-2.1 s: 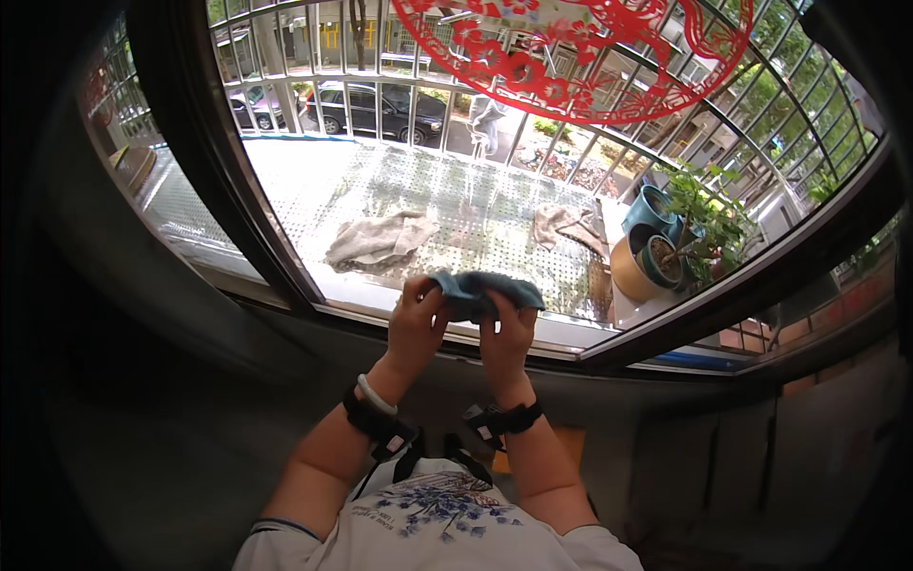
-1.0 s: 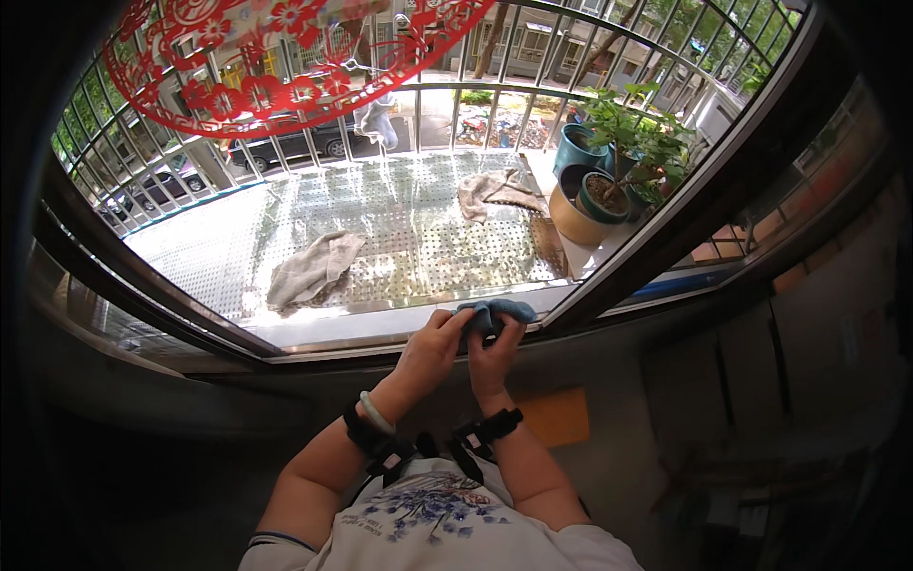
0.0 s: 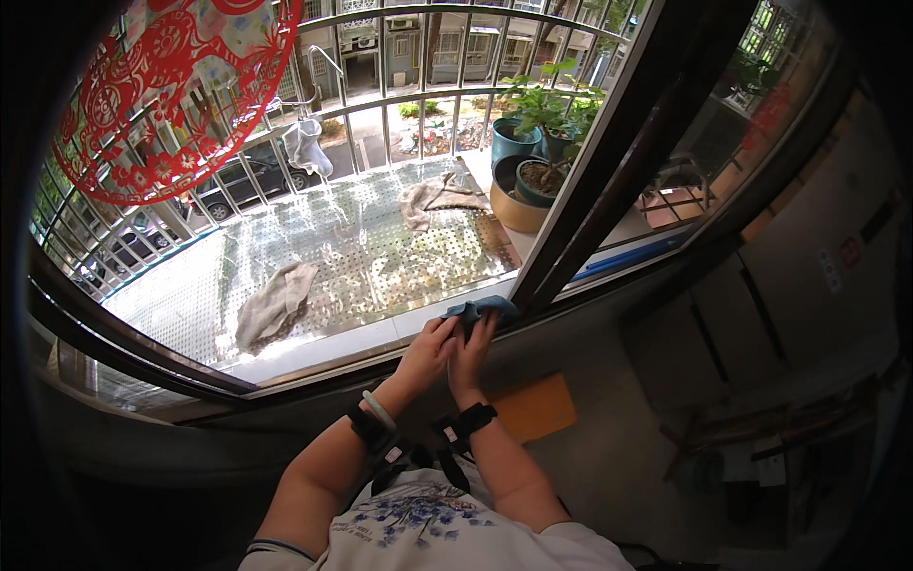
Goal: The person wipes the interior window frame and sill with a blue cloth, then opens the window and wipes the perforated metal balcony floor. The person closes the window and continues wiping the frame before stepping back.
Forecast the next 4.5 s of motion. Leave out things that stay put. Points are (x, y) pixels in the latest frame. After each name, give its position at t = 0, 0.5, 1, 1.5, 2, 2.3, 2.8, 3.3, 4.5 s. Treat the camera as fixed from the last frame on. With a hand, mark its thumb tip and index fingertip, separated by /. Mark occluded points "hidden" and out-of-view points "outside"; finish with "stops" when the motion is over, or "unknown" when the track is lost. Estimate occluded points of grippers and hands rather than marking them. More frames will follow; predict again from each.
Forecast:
blue cloth: (479, 310) (527, 243) (497, 303) (584, 218) (533, 294) (509, 323) (503, 324) (502, 263) (435, 298)
left hand: (454, 342)/(455, 316) (479, 310)/(478, 265) (469, 339)/(466, 315) (534, 273)/(530, 226) (504, 319)/(503, 296) (490, 340)/(491, 325) (490, 339)/(490, 323) (479, 305)/(480, 278) (434, 323)/(417, 299)
right hand: (457, 322)/(486, 305) (498, 263)/(532, 236) (482, 317)/(501, 301) (541, 233)/(588, 204) (504, 303)/(531, 289) (484, 330)/(509, 319) (493, 333)/(506, 316) (506, 287)/(515, 263) (467, 307)/(464, 283)

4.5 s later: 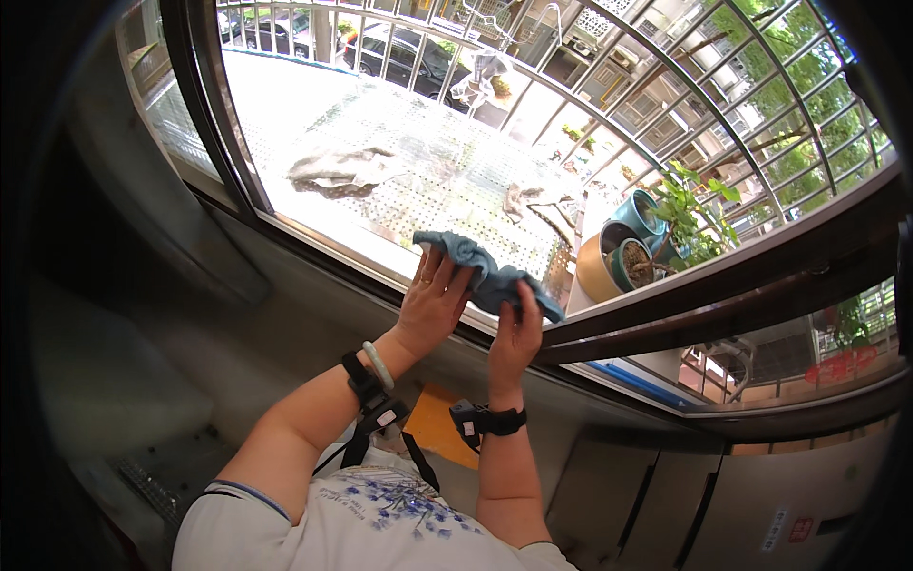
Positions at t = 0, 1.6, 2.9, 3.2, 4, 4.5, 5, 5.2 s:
blue cloth: (485, 276) (395, 274) (355, 252) (325, 182) (289, 196) (302, 202) (304, 240) (344, 264)
left hand: (465, 294)/(470, 263) (405, 297)/(383, 269) (369, 266)/(345, 247) (348, 215)/(319, 185) (320, 208)/(297, 195) (311, 208)/(285, 202) (313, 246)/(302, 243) (363, 271)/(347, 267)
right hand: (503, 307)/(519, 285) (415, 299)/(406, 274) (372, 277)/(360, 254) (379, 258)/(373, 225) (355, 261)/(345, 232) (356, 246)/(347, 225) (393, 252)/(382, 238) (390, 256)/(379, 239)

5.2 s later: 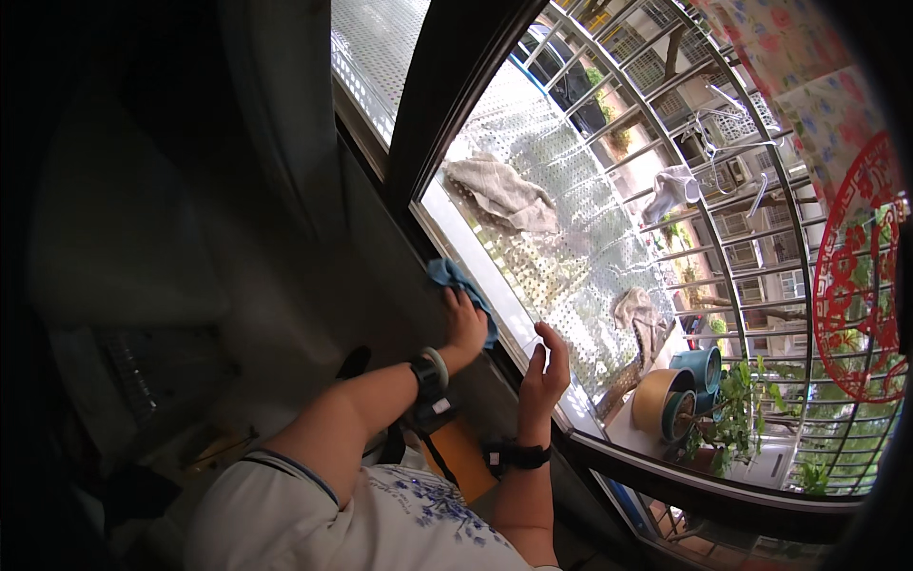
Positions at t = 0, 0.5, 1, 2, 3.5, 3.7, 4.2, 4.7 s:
blue cloth: (461, 290) (471, 322) (518, 377) (519, 394) (487, 375) (527, 432) (476, 359) (514, 413)
sliding window pane with red paper-cut: (671, 243) (671, 243) (671, 243) (671, 243) (671, 243) (671, 243) (671, 243) (646, 290)
left hand: (477, 308)/(462, 293) (468, 322)/(455, 299) (525, 393)/(515, 369) (456, 335)/(463, 301) (453, 302)/(460, 283) (430, 306)/(434, 292) (411, 320)/(414, 306) (490, 296)/(466, 260)
right hand: (542, 346)/(542, 327) (546, 389)/(540, 378) (522, 429)/(534, 417) (525, 399)/(524, 398) (500, 384)/(502, 382) (536, 435)/(542, 432) (485, 363)/(488, 364) (525, 416)/(529, 413)

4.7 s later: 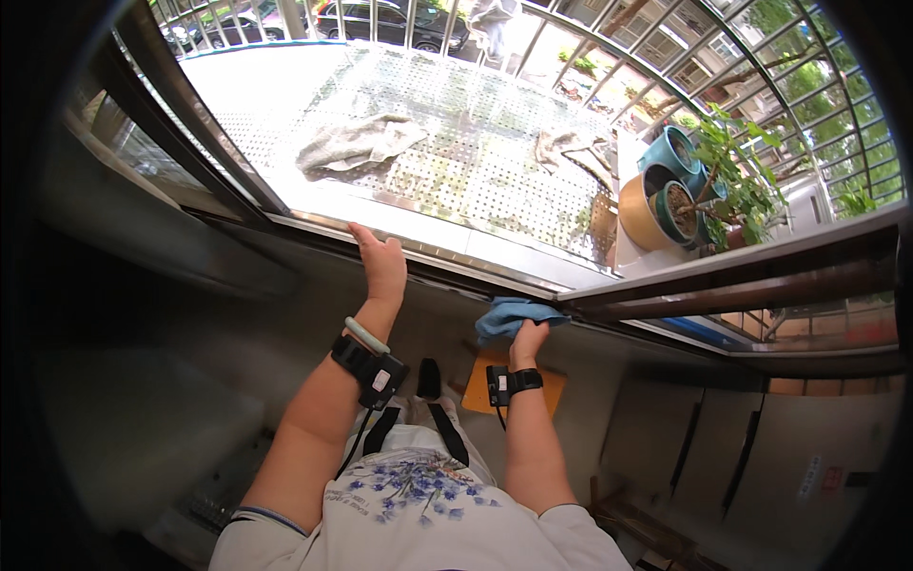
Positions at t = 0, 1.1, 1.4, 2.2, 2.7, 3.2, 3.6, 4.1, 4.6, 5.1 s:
blue cloth: (516, 315) (495, 289) (520, 303) (461, 292) (414, 280) (335, 257) (325, 243) (420, 284) (379, 241) (363, 231)
sliding window pane with red paper-cut: (492, 114) (337, 99) (344, 100) (198, 102) (135, 133) (136, 147) (141, 130) stops
left hand: (388, 235)/(352, 223) (479, 281)/(510, 240) (494, 283)/(509, 229) (352, 235)/(350, 184) (278, 215)/(271, 173) (257, 208)/(250, 169) (269, 231)/(273, 203) (380, 304)/(371, 288) (345, 236)/(344, 217) (365, 259)/(361, 235)
right hand: (528, 312)/(531, 306) (469, 291)/(469, 290) (512, 303)/(511, 297) (460, 289)/(469, 285) (410, 279)/(421, 273) (328, 258)/(334, 250) (306, 253)/(311, 249) (428, 284)/(426, 277) (395, 254)/(394, 249) (440, 270)/(437, 264)

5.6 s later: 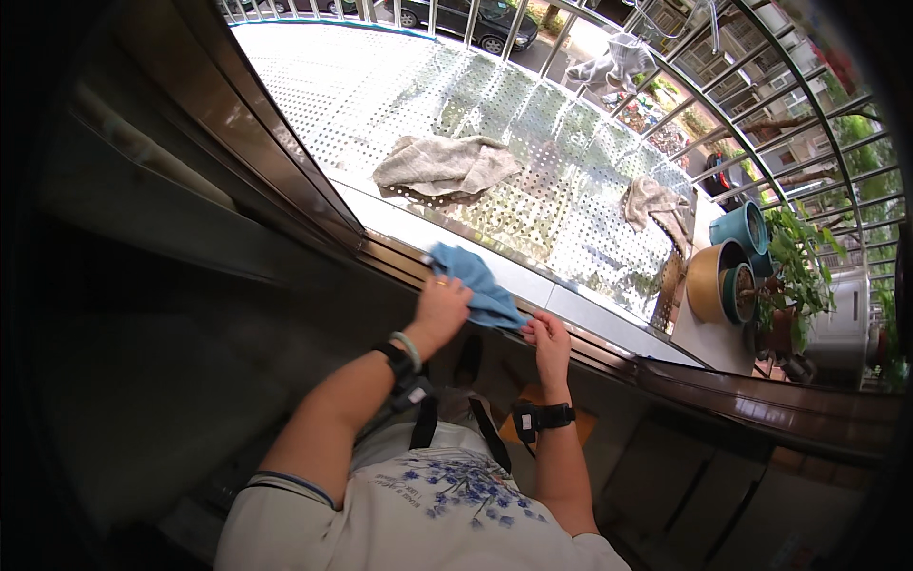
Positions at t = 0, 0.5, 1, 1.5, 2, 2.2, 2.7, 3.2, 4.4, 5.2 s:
blue cloth: (478, 287) (491, 295) (472, 280) (610, 342) (550, 322) (594, 342) (503, 298) (543, 317) (484, 270) (538, 279)
left hand: (461, 305)/(461, 300) (481, 315)/(484, 310) (428, 314)/(435, 299) (426, 303)/(432, 290) (453, 303)/(460, 290) (486, 310)/(494, 301) (488, 313)/(496, 302) (544, 349)/(550, 339) (487, 272)/(492, 267) (513, 308)/(532, 313)
right hand: (536, 321)/(532, 314) (532, 326)/(534, 314) (452, 303)/(456, 274) (600, 360)/(607, 343) (539, 344)/(543, 335) (591, 355)/(588, 352) (495, 326)/(492, 311) (586, 344)/(580, 337) (568, 326)/(562, 320) (571, 337)/(568, 329)

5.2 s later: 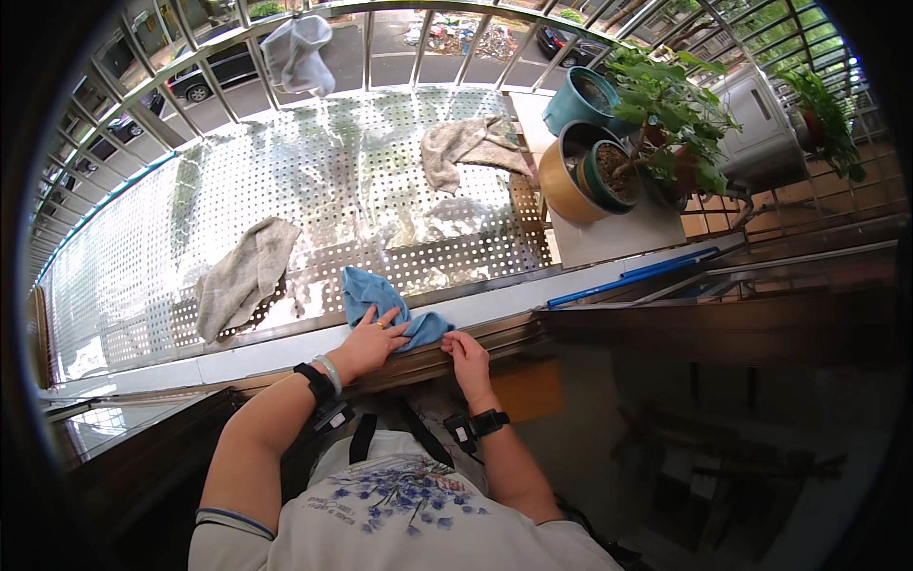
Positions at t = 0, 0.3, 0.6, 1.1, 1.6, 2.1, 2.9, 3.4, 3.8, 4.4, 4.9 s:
blue cloth: (388, 310) (466, 285) (528, 266) (454, 218) (410, 267) (363, 299) (337, 276) (388, 236) (275, 320) (348, 179) (242, 330)
large grey-beige rag: (247, 276) (247, 276) (247, 276) (247, 276) (247, 276) (247, 276) (247, 276) (236, 289) (122, 320) (147, 314) (147, 314)
left hand: (385, 351)/(406, 341) (467, 322)/(486, 313) (529, 299)/(545, 291) (465, 239)/(464, 228) (417, 296)/(417, 279) (318, 366)/(319, 355) (262, 328)/(258, 316) (242, 306)/(239, 300) (174, 328)/(164, 319) (276, 366)/(255, 358) (275, 368)/(256, 365)
right hand: (454, 340)/(447, 335) (498, 346)/(491, 340) (516, 366)/(510, 359) (522, 363)/(516, 356) (477, 323)/(471, 316) (379, 334)/(354, 315) (360, 296)/(340, 280) (393, 278)/(380, 250) (306, 349)/(283, 345) (355, 212)/(345, 189) (269, 355)/(244, 352)

